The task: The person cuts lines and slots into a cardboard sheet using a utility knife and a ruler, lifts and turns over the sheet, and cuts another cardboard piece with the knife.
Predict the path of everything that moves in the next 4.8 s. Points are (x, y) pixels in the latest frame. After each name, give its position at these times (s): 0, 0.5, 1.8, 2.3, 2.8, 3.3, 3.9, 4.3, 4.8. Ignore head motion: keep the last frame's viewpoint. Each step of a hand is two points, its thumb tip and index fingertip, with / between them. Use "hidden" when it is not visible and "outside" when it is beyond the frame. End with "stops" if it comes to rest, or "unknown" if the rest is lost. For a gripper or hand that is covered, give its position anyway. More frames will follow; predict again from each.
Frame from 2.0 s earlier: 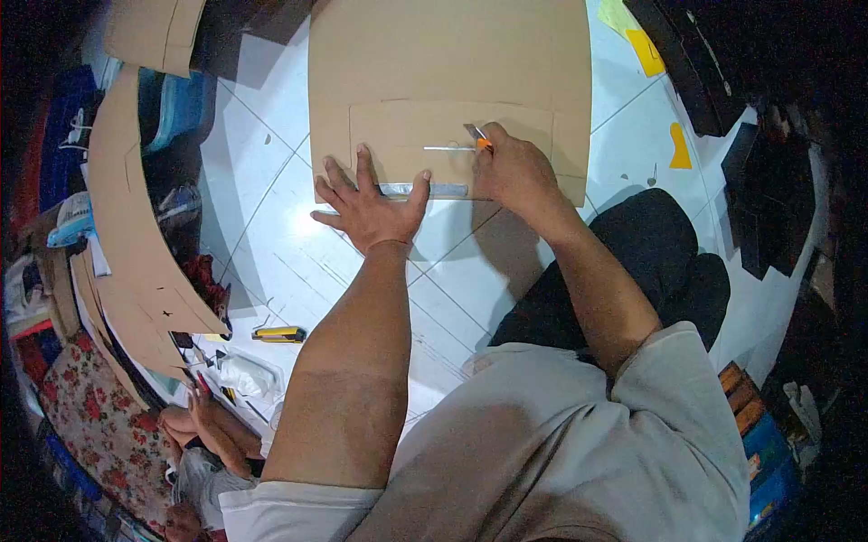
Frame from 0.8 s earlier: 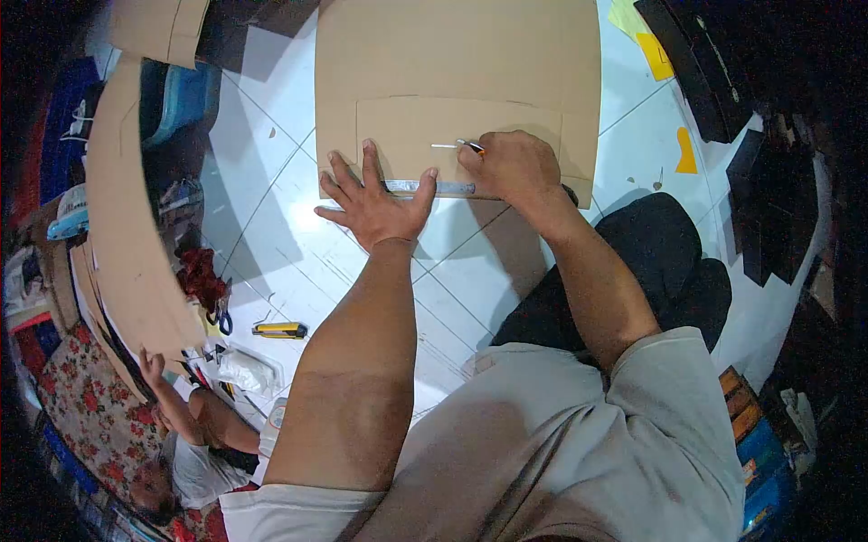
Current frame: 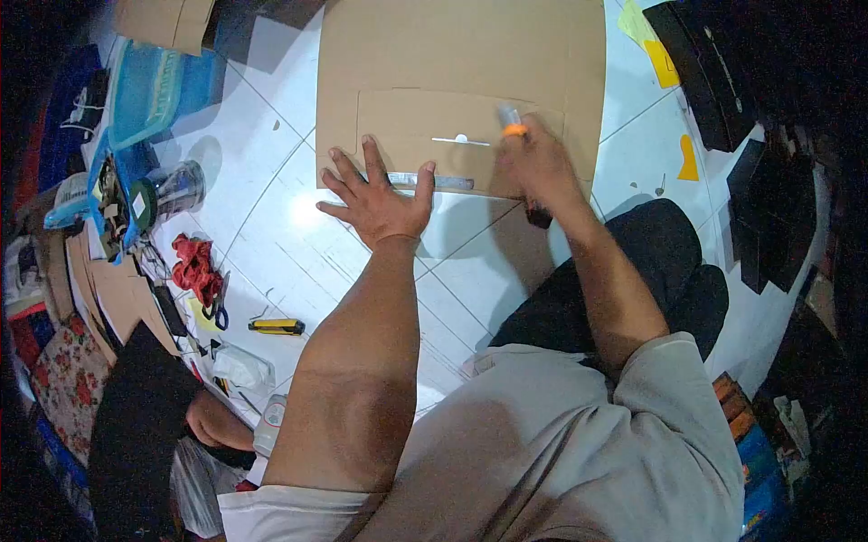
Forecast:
orange and black utility knife: (515, 134) (477, 164) (473, 165) (476, 157) (482, 154) (480, 145) (500, 135) (508, 123) (509, 100)
right hand: (506, 135)/(516, 139) (470, 171)/(479, 161) (478, 179)/(482, 170) (480, 165)/(484, 154) (495, 160)/(484, 143) (498, 152)/(487, 145) (505, 135)/(483, 134) (503, 132)/(482, 134) (498, 129)/(478, 132)

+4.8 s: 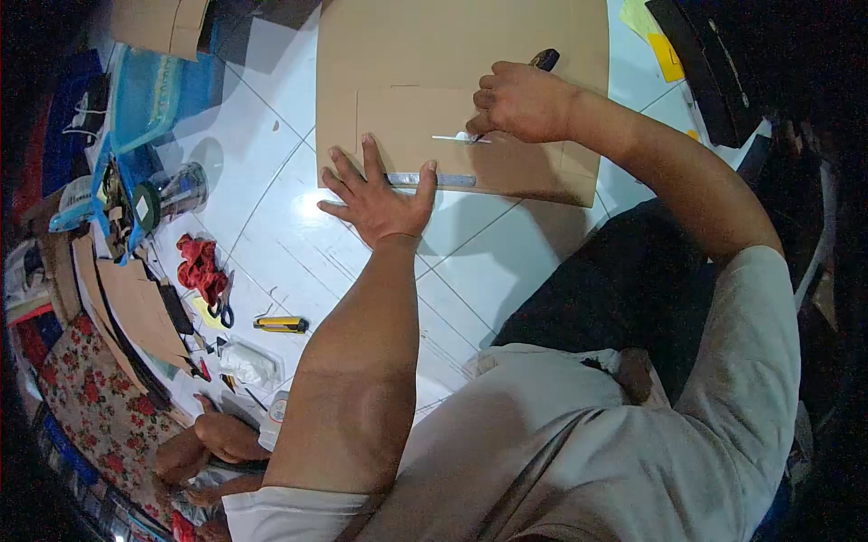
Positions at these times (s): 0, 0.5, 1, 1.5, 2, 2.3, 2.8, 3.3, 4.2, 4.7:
orange and black utility knife: (509, 95) (507, 93) (501, 84) (499, 84) (513, 114) (521, 121) hidden hidden (485, 136) (483, 137)
right hand: (497, 125)/(477, 129) (495, 122)/(475, 127) (496, 118)/(478, 125) (493, 114)/(486, 121) (497, 132)/(477, 130) (530, 137)/(513, 100) unknown

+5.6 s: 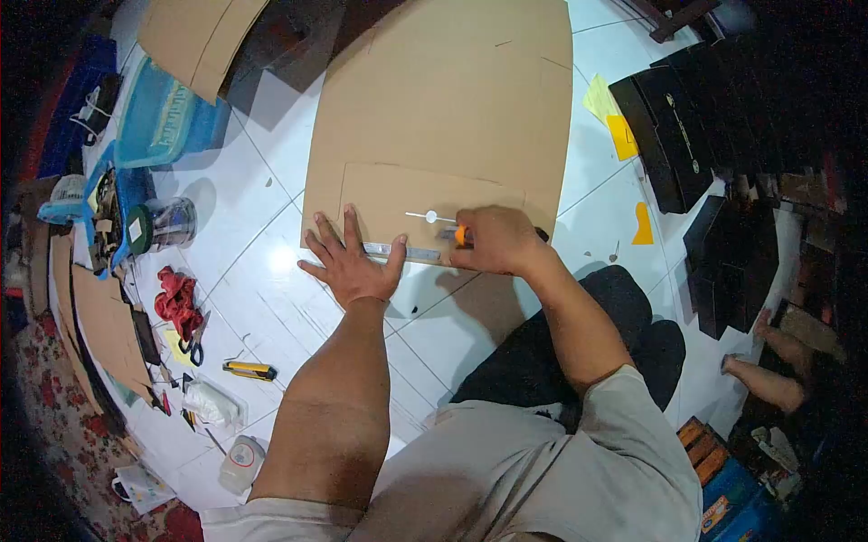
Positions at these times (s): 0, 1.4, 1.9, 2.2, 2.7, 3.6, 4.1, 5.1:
orange and black utility knife: (464, 236) (477, 201) (452, 203) (490, 178) (478, 166) (482, 199) (497, 193) (463, 223)
short steel ruler: (401, 252) (401, 252) (401, 252) (401, 252) (401, 252) (423, 198) (434, 185) (410, 219)
large brown cardboard sheet: (441, 115) (441, 115) (441, 115) (441, 115) (441, 115) (441, 115) (424, 122) (417, 111)
right hand: (453, 263)/(470, 241) (471, 215)/(477, 199) (437, 217)/(459, 200) (456, 184)/(479, 188) (452, 171)/(474, 169) (469, 214)/(478, 198) (478, 206)/(491, 188) (468, 245)/(458, 216)

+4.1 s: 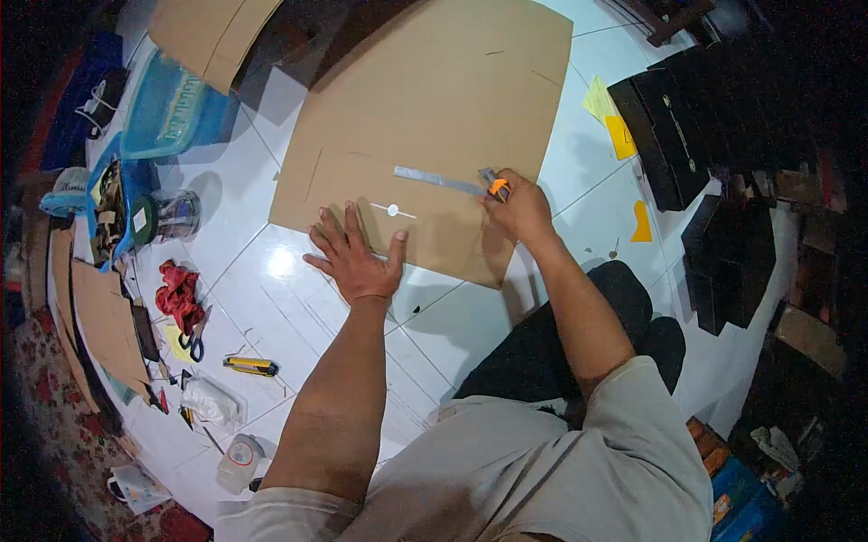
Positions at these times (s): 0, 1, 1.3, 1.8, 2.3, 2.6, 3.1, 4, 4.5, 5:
orange and black utility knife: (500, 190) (467, 218) (472, 209) (454, 223) (453, 215) (446, 219) (447, 217) (445, 211) (445, 213) (439, 219)
short steel ruler: (439, 180) (409, 211) (414, 213) (405, 219) (401, 213) (405, 219) (407, 218) stops
left hand: (399, 234)/(348, 205) (405, 239)/(381, 198) (433, 236)/(387, 203) (422, 232)/(371, 203) (423, 232)/(374, 203) (428, 231)/(378, 204) (427, 234)/(381, 205) (431, 238)/(393, 204) stops
right hand: (482, 202)/(495, 185) (473, 239)/(463, 212) (469, 215)/(460, 210) (460, 243)/(451, 230) (468, 236)/(455, 206) (459, 239)/(450, 214) (460, 238)/(453, 212) (464, 224)/(448, 212) (457, 228)/(446, 212) (458, 240)/(448, 222)

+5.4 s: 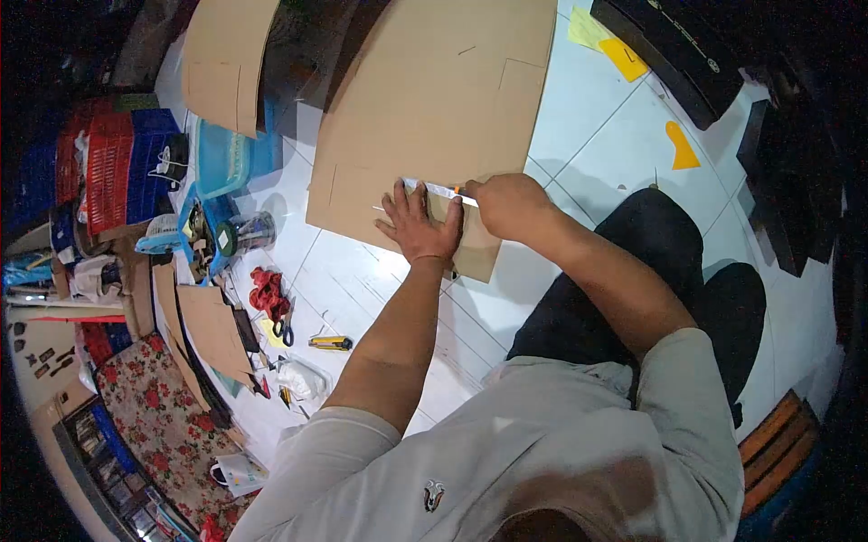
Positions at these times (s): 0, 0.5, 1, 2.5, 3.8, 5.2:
orange and black utility knife: (464, 191) (467, 191) (453, 188) (457, 179) (482, 149) (400, 172)
short steel ruler: (442, 191) (443, 192) hidden (446, 190) (441, 196) (389, 180)
right hand: (485, 208)/(482, 199) (491, 208)/(486, 197) (470, 205)/(461, 185) (475, 190)/(458, 177) (493, 178)/(493, 152) (419, 187)/(408, 165)

